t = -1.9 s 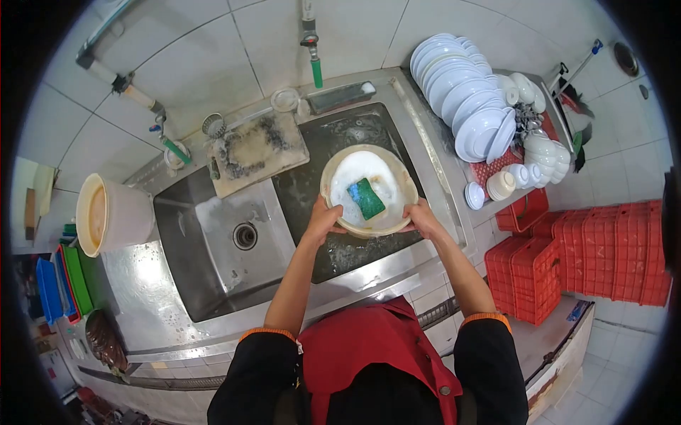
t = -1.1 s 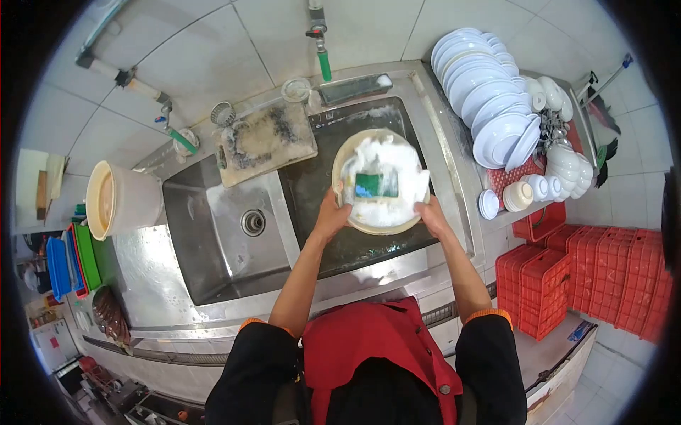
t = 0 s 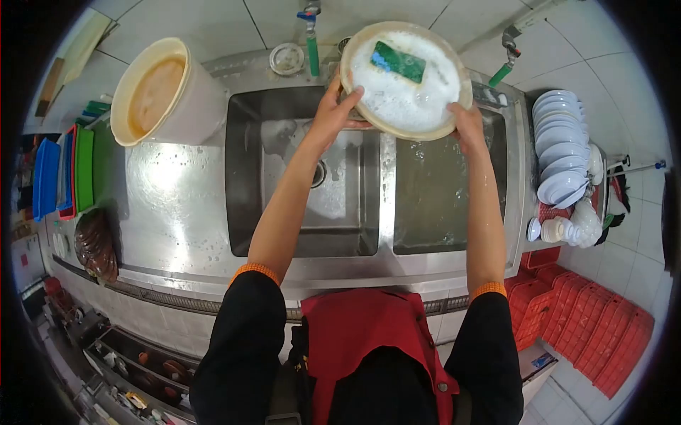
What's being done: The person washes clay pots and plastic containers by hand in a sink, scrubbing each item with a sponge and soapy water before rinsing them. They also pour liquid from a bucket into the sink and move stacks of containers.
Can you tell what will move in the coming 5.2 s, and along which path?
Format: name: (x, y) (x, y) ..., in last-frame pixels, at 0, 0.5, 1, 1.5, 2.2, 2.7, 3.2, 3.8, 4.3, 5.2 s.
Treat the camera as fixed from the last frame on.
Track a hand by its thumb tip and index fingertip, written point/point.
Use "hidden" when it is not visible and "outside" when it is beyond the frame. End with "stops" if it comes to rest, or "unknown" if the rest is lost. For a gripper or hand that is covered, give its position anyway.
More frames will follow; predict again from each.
green and yellow sponge: (398, 63) (390, 59) (405, 55) (435, 61) (426, 86) (419, 84) (426, 79) (399, 73) (402, 64) (396, 62)
pink rice paddle: hidden hidden hidden hidden (54, 164) (52, 172) (61, 156) (80, 142) (100, 190) (98, 231)
clear plastic container: hidden hidden (58, 193) (58, 193) (64, 166) (60, 179) (74, 167) (93, 167) (129, 227) (161, 237)
blue plastic tub: (46, 178) (46, 178) (46, 178) (46, 178) (51, 175) (47, 183) (57, 169) (76, 161) (104, 209) (107, 265)
blue plastic tub: hidden hidden hidden hidden hidden hidden hidden (82, 189) (115, 249) (141, 252)
stack of green, red and blue trays: (80, 170) (80, 170) (80, 170) (80, 170) (83, 172) (78, 182) (93, 176) (114, 183) (152, 239) (179, 235)
left hand: (362, 94)/(348, 74) (233, 264)/(230, 249) (282, 379)/(279, 376) (131, 310)/(129, 303) (81, 206)/(82, 213) (80, 208)/(81, 204) (88, 202)/(95, 204) (114, 214)/(114, 219) (160, 275)/(154, 271) (64, 77)/(73, 90)
right hand: (448, 105)/(451, 98) (406, 101)/(401, 59) (406, 62)/(409, 55) (437, 80)/(442, 76) (429, 98)/(455, 94) (424, 94)/(449, 90) (426, 93)/(447, 88) (395, 87)/(428, 83) (399, 75)/(400, 52) (391, 77)/(408, 58)

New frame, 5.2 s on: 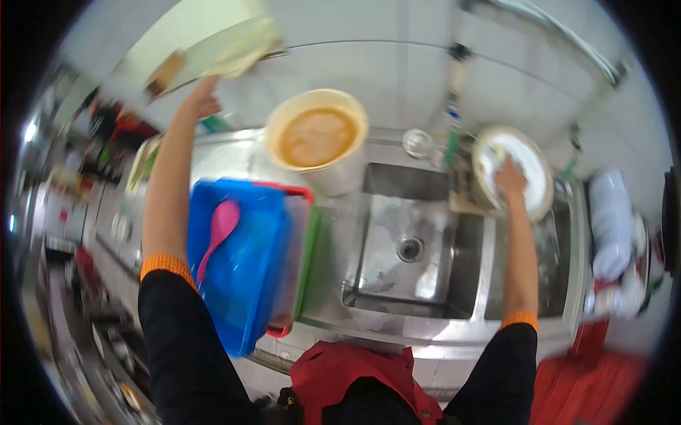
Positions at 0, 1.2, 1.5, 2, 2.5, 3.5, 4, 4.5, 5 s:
green and yellow sponge: (500, 159) hidden hidden (500, 178) (452, 210) (418, 263) (426, 262) (499, 164) (499, 160)
pink rice paddle: (219, 232) (219, 232) (214, 223) (442, 181) (434, 184) (383, 238) (419, 288) stops
left hand: (216, 70)/(213, 90) (206, 261)/(196, 241) (206, 243)/(207, 224) (446, 199)/(445, 189) (428, 201)/(434, 212) (387, 239)/(395, 236) (361, 299)/(363, 279) (178, 306)/(165, 306) (188, 310)/(180, 308)
right hand: (497, 171)/(507, 156) (488, 160)/(492, 159) (490, 162)/(493, 159) (490, 166)/(487, 153) (453, 173)/(433, 176) (407, 260)/(409, 258) (427, 264)/(427, 248) (495, 172)/(499, 162) (495, 174)/(504, 149)

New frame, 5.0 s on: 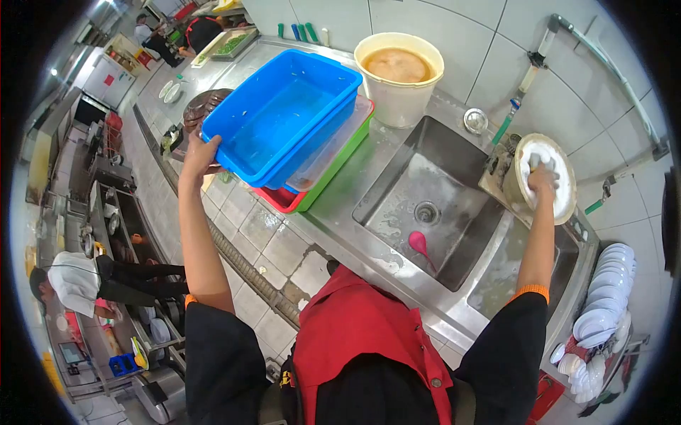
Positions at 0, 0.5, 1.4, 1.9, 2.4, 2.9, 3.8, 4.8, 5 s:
green and yellow sponge: (537, 165) (542, 193) (542, 193) (542, 193) (542, 193) (542, 193) (534, 179) (455, 175) (477, 180)
clear plastic lid: hidden (311, 133) (303, 116) (288, 98) (434, 95) (392, 190) (368, 206) (450, 147) (450, 154)
clear plastic container: (330, 149) (305, 140) (295, 130) (282, 119) (418, 114) (385, 198) (361, 208) (365, 221) (365, 221)
blue plastic tub: (281, 115) (205, 88) (177, 116) (174, 117) (269, 107) (292, 122) stops
blue plastic tub: (303, 140) (240, 101) (210, 118) (204, 115) (285, 122) (306, 136) stops
left hand: (223, 136)/(213, 136) (170, 150)/(174, 152) (153, 173)/(160, 172) (157, 170)/(162, 167) (231, 146)/(233, 137) (319, 210)/(316, 187) (350, 225)/(336, 227) (421, 163)/(423, 150) (419, 165)/(423, 151)
right hand: (530, 176)/(546, 161) (342, 138)/(348, 143) (313, 121)/(336, 120) (300, 95)/(326, 95) (474, 125)/(482, 129) (422, 210)/(426, 206) (527, 173)/(528, 177) (457, 187)/(466, 169) (473, 178)/(487, 168)

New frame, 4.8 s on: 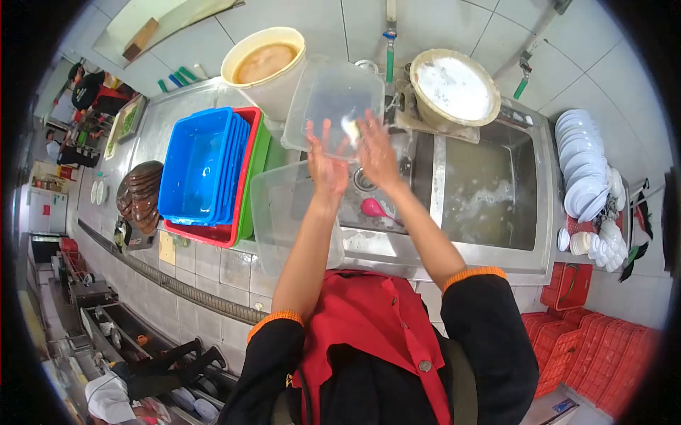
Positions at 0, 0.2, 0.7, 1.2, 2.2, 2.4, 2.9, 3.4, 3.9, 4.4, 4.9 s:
green and yellow sponge: (352, 131) (381, 123) (377, 140) (392, 119) (333, 99) (330, 99) (338, 113) (414, 88) (401, 86) (357, 125) (344, 137)
clear plastic lid: (335, 108) (339, 114) (349, 104) (357, 94) (384, 123) (375, 125) (346, 103) (338, 105) (328, 100) (311, 81) (301, 77)
left hand: (312, 138)/(314, 124) (312, 141)/(314, 126) (323, 133)/(315, 124) (354, 148)/(361, 115) (343, 127)/(334, 107) (344, 131)/(335, 112) (311, 121)/(295, 101) (280, 142)/(308, 137) (286, 130)/(292, 106) (294, 121)/(292, 99) (287, 116)/(282, 96)
right hand: (364, 140)/(364, 119) (380, 124)/(389, 107) (372, 136)/(371, 137) (405, 95)/(407, 111) (330, 96)/(330, 90) (329, 89)/(329, 85) (347, 113)/(351, 104) (433, 86)/(419, 78) (408, 104)/(419, 74) (357, 146)/(358, 133) (348, 145)/(352, 135)

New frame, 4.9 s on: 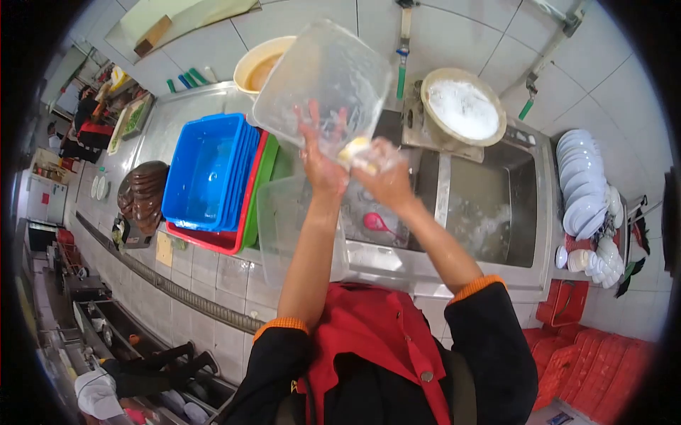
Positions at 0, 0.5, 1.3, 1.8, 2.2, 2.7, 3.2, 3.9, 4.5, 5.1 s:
green and yellow sponge: (360, 153) (348, 103) (365, 167) (409, 185) (453, 89) (458, 95) (310, 166) (330, 162) (359, 195) (405, 142)
clear plastic lid: (323, 90) (381, 131) (336, 133) (383, 190) (382, 196) stops
clear plastic container: (301, 231) (301, 231) (301, 231) (301, 231) (303, 231) (323, 206) (343, 158) (339, 167) (347, 161) (349, 141)
left hand: (304, 128)/(299, 107) (363, 157)/(330, 121) (324, 160)/(315, 145) (267, 244)/(254, 229) (268, 253)/(262, 242) (290, 227)/(273, 207) (319, 183)/(298, 158) (315, 188)/(297, 163) (304, 138)/(304, 134) (286, 173)/(303, 168)
right hand: (361, 160)/(365, 151) (351, 98)/(355, 92) (364, 158)/(371, 154) (405, 185)/(407, 183) (435, 102)/(453, 92) (453, 92)/(460, 89) (314, 170)/(312, 154) (335, 167)/(337, 160) (356, 201)/(352, 194) (409, 98)/(410, 115)

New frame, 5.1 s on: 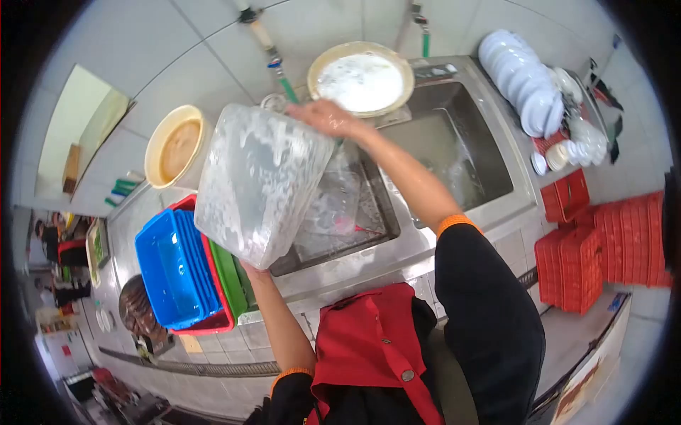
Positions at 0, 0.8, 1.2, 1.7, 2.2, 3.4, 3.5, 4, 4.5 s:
green and yellow sponge: (317, 150) (338, 75) (260, 149) (332, 209) (357, 194) (258, 121) (201, 204) (274, 182) (297, 143)
clear plastic container: (263, 183) (267, 196) (269, 211) (277, 210) (317, 210) (314, 241) stops
blue plastic tub: (170, 269) (170, 269) (170, 269) (170, 269) (170, 269) (208, 235) (263, 201) (287, 209) (260, 193)
left hand: (235, 235)/(248, 221) (220, 226)/(247, 220) (235, 204)/(262, 198) (247, 245)/(271, 236) (191, 306)/(194, 299) (179, 294)/(161, 286) (224, 251)/(210, 241) (266, 239)/(263, 240) (212, 208)/(212, 206)
right hand: (290, 111)/(305, 123) (347, 59)/(347, 57) (260, 157)/(255, 140) (320, 182)/(325, 186) (341, 181)/(349, 184) (265, 138)/(263, 136) (218, 208)/(209, 195) (273, 187)/(273, 178) (303, 240)/(294, 227)

